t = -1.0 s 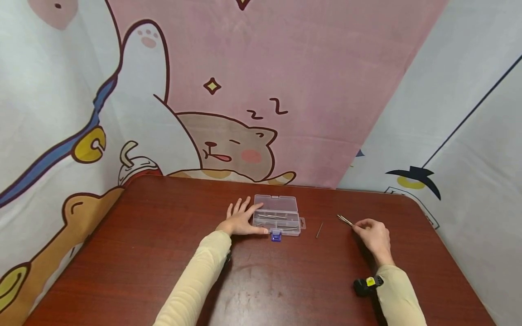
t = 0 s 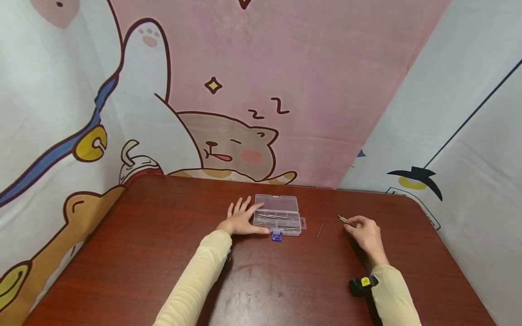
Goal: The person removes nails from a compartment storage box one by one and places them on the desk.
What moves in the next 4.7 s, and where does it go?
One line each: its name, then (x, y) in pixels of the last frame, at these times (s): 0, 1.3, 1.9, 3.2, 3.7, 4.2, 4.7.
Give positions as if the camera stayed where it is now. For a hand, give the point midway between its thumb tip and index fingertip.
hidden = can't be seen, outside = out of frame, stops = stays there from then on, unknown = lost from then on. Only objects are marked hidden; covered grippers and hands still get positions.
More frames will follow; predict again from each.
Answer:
right hand: (353, 224) (291, 216) (292, 217) (289, 218) (290, 217) (291, 217) (297, 214)

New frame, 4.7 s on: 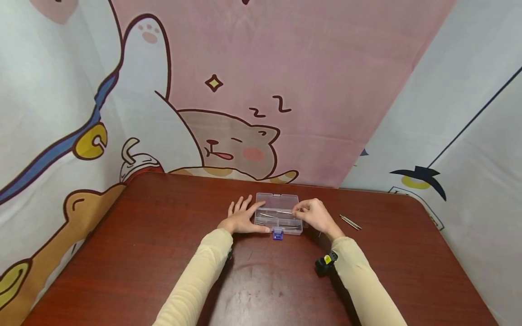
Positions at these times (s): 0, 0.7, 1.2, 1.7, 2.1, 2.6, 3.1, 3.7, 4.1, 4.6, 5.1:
silver metal nail: (285, 213) (304, 218) (320, 220) (336, 220) (342, 220) stops
right hand: (299, 214) (318, 219) (334, 222) (350, 223) (355, 223) (354, 223) (348, 217) (318, 217) (303, 214) (286, 213) (277, 213)

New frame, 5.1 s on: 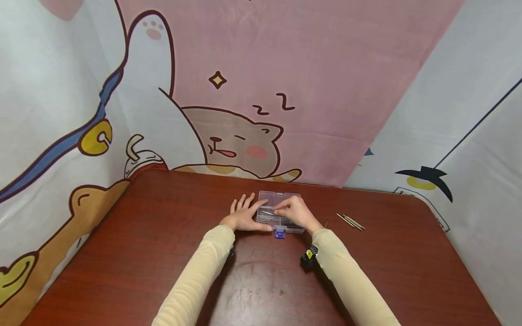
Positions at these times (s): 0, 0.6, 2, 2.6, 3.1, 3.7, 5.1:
silver metal nail: (270, 214) (268, 213) (269, 212) (272, 210) (282, 211) (302, 215) (337, 216)
right hand: (279, 212) (277, 215) (276, 213) (279, 210) (289, 214) (311, 218) (345, 218)

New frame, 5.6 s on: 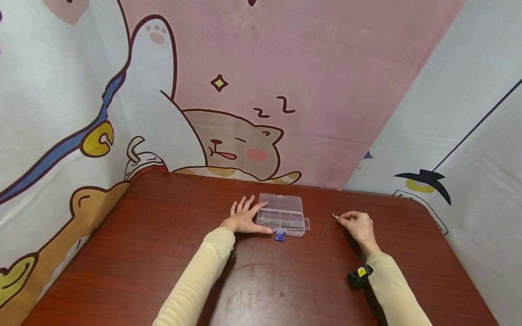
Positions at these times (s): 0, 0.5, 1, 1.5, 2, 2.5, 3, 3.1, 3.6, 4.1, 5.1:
silver metal nail: hidden hidden hidden (284, 226) (284, 226) (284, 226) (285, 226) (285, 226) (286, 225) (287, 220) (301, 219)
right hand: (347, 219) (340, 218) (320, 217) (302, 217) (291, 219) (290, 224) (291, 224) (291, 224) (294, 223) (296, 221) (309, 223)

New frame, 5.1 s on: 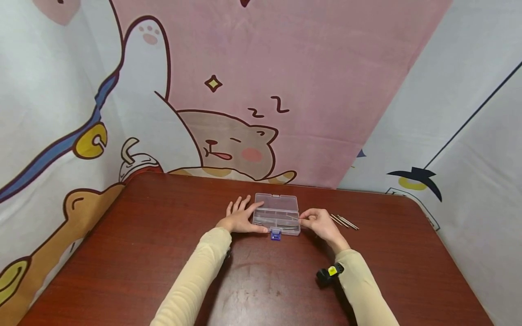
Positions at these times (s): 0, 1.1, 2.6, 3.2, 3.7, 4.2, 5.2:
silver metal nail: (296, 218) (320, 219) (335, 221) stops
right hand: (305, 221) (332, 223) (347, 225) (337, 222) (315, 217) (298, 213) (272, 215)

